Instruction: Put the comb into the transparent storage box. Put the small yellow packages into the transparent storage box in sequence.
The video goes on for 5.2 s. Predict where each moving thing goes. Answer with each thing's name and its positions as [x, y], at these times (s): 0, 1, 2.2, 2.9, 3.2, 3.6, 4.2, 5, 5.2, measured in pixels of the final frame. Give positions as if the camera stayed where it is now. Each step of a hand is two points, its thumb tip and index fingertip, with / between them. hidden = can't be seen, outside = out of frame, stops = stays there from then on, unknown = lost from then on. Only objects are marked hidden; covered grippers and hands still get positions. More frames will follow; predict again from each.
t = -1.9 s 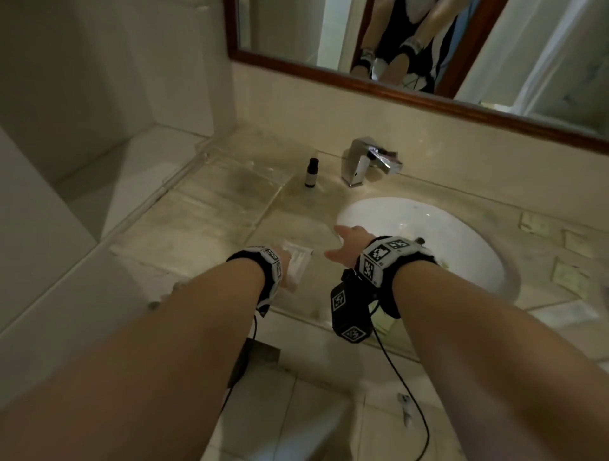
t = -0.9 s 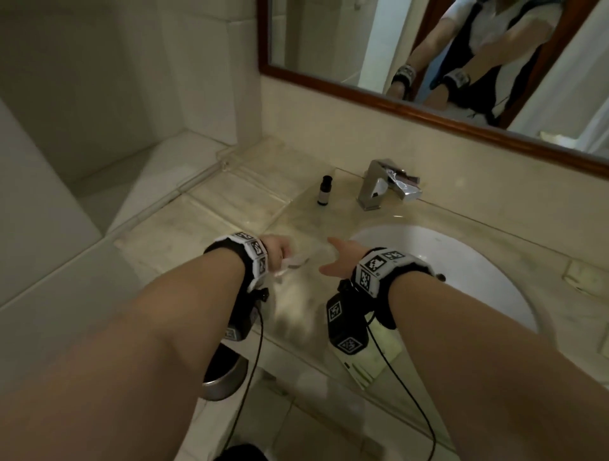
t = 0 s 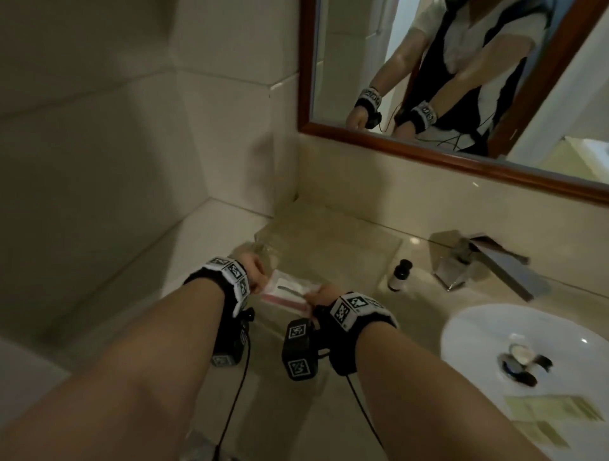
white packet with red stripe: [288, 292] [280, 273] [279, 275] [268, 266] stops
yellow striped packet: outside outside outside outside outside outside outside [316, 320] [287, 289]
left hand: [266, 286]/[266, 283] [271, 281]/[268, 261] [282, 276]/[272, 260] [458, 349]/[449, 334] outside/[518, 438] outside outside [285, 320]/[285, 312] [264, 293]/[264, 281]
right hand: [304, 299]/[312, 296] [293, 283]/[293, 277] [298, 285]/[303, 285] [540, 357]/[534, 365] outside outside outside [338, 339]/[345, 337] [301, 305]/[295, 301]

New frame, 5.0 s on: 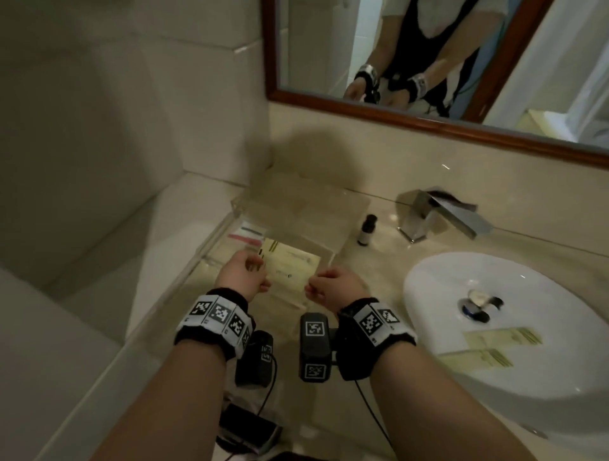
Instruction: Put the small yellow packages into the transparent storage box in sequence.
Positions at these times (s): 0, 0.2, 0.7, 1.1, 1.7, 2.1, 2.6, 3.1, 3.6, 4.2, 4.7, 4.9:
yellow striped packet: [289, 265] [264, 246] [256, 228] [261, 229] [256, 231] stops
yellow striped packet: outside outside outside outside outside outside outside outside outside outside [562, 340] [489, 309]
left hand: [263, 270]/[262, 263] [242, 251]/[242, 242] [242, 239]/[239, 233] [247, 237]/[245, 232] [235, 236]/[237, 233] [260, 236]/[261, 234] [400, 253]/[394, 249] [598, 373]/[592, 374] outside outside/[607, 364] [489, 304]/[480, 289] [431, 283]/[424, 269]
right hand: [311, 282]/[316, 279] [278, 259]/[272, 256] [268, 236]/[267, 235] [268, 236]/[272, 234] [266, 239]/[270, 236] [296, 241]/[294, 239] [441, 270]/[427, 267] outside outside outside [544, 336]/[552, 332] [484, 313]/[498, 311]

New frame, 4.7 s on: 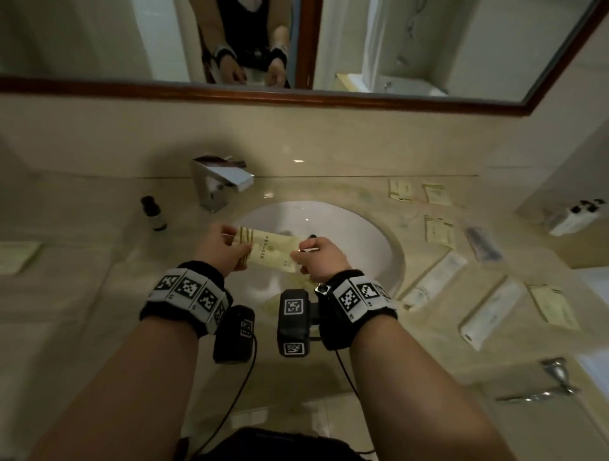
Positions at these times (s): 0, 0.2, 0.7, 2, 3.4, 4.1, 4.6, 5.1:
yellow striped packet: [269, 250] [209, 247] outside outside hidden hidden hidden hidden
yellow striped packet: [553, 306] [553, 306] [553, 306] [553, 306] [553, 306] [561, 294] [541, 288] [476, 237]
left hand: [248, 242]/[239, 232] [191, 242]/[191, 232] outside outside [322, 216]/[319, 210] [460, 245]/[454, 243] [479, 253]/[473, 251] [461, 225]/[453, 221]
right hand: [289, 252]/[296, 246] [238, 252]/[251, 246] [48, 274]/[44, 272] [17, 263]/[26, 252] [362, 222]/[353, 221] [531, 287]/[544, 283] [559, 300]/[549, 300] [495, 236]/[488, 236]

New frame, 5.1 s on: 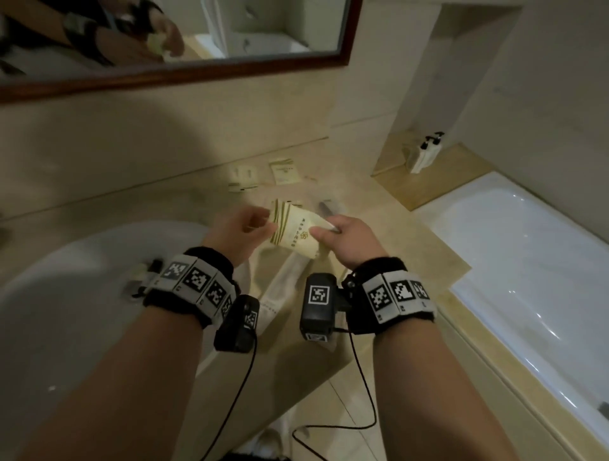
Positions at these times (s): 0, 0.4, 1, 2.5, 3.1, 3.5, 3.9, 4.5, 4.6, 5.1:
yellow striped packet: [300, 229] [123, 264] outside outside outside outside outside outside outside outside
left hand: [276, 223]/[273, 217] [152, 248]/[160, 243] outside outside outside outside outside outside outside outside
right hand: [312, 226]/[312, 224] [164, 246]/[170, 230] outside outside outside outside outside outside outside outside

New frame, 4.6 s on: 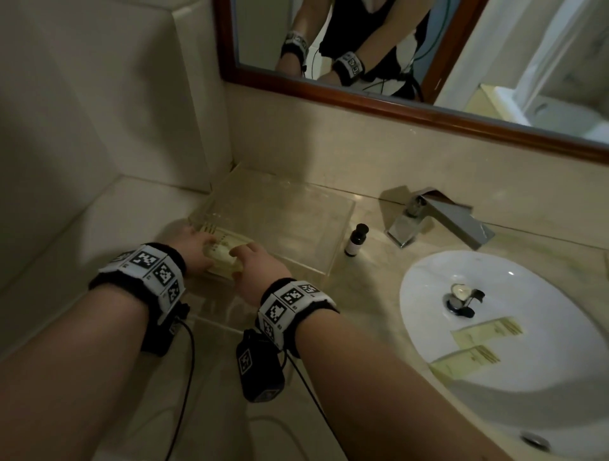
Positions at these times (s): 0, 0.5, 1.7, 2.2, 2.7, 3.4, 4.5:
small yellow packet: outside outside outside outside outside [425, 294] [285, 272]
left hand: [217, 257]/[213, 232] [301, 260]/[293, 246] outside/[596, 302] [606, 310]/[583, 302] [606, 310]/[572, 287] [378, 279]/[367, 272] [270, 278]/[266, 269]
right hand: [239, 276]/[231, 250] [342, 277]/[330, 272] outside outside outside [423, 291]/[428, 281] [289, 294]/[280, 284]

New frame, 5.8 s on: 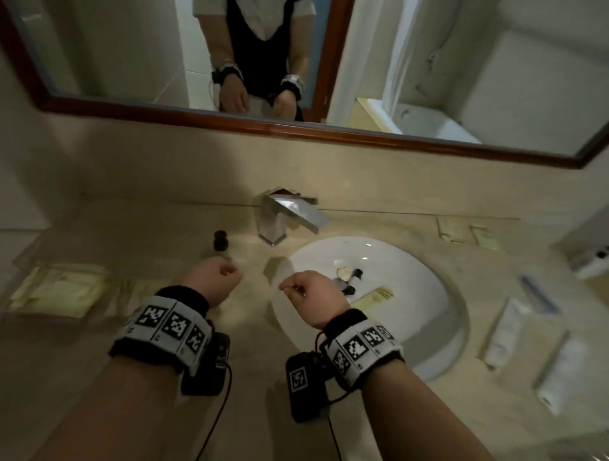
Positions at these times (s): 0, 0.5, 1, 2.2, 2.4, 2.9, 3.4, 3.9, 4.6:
small yellow packet: [453, 229] [453, 229] [451, 227] [434, 239] [433, 241] [434, 241] [414, 240] [328, 255] [140, 306]
left hand: [246, 271]/[240, 271] [403, 243]/[392, 231] [444, 221]/[431, 212] [435, 234]/[422, 233] [434, 234]/[421, 234] [430, 235]/[415, 230] [418, 233]/[407, 226] [328, 240]/[313, 235] [121, 323]/[111, 305]
right hand: [289, 284]/[283, 283] [455, 243]/[451, 238] [454, 234]/[463, 218] [450, 248]/[449, 241] [454, 251]/[452, 244] [448, 249]/[449, 252] [429, 236]/[430, 239] [340, 251]/[342, 258] [151, 333]/[147, 310]

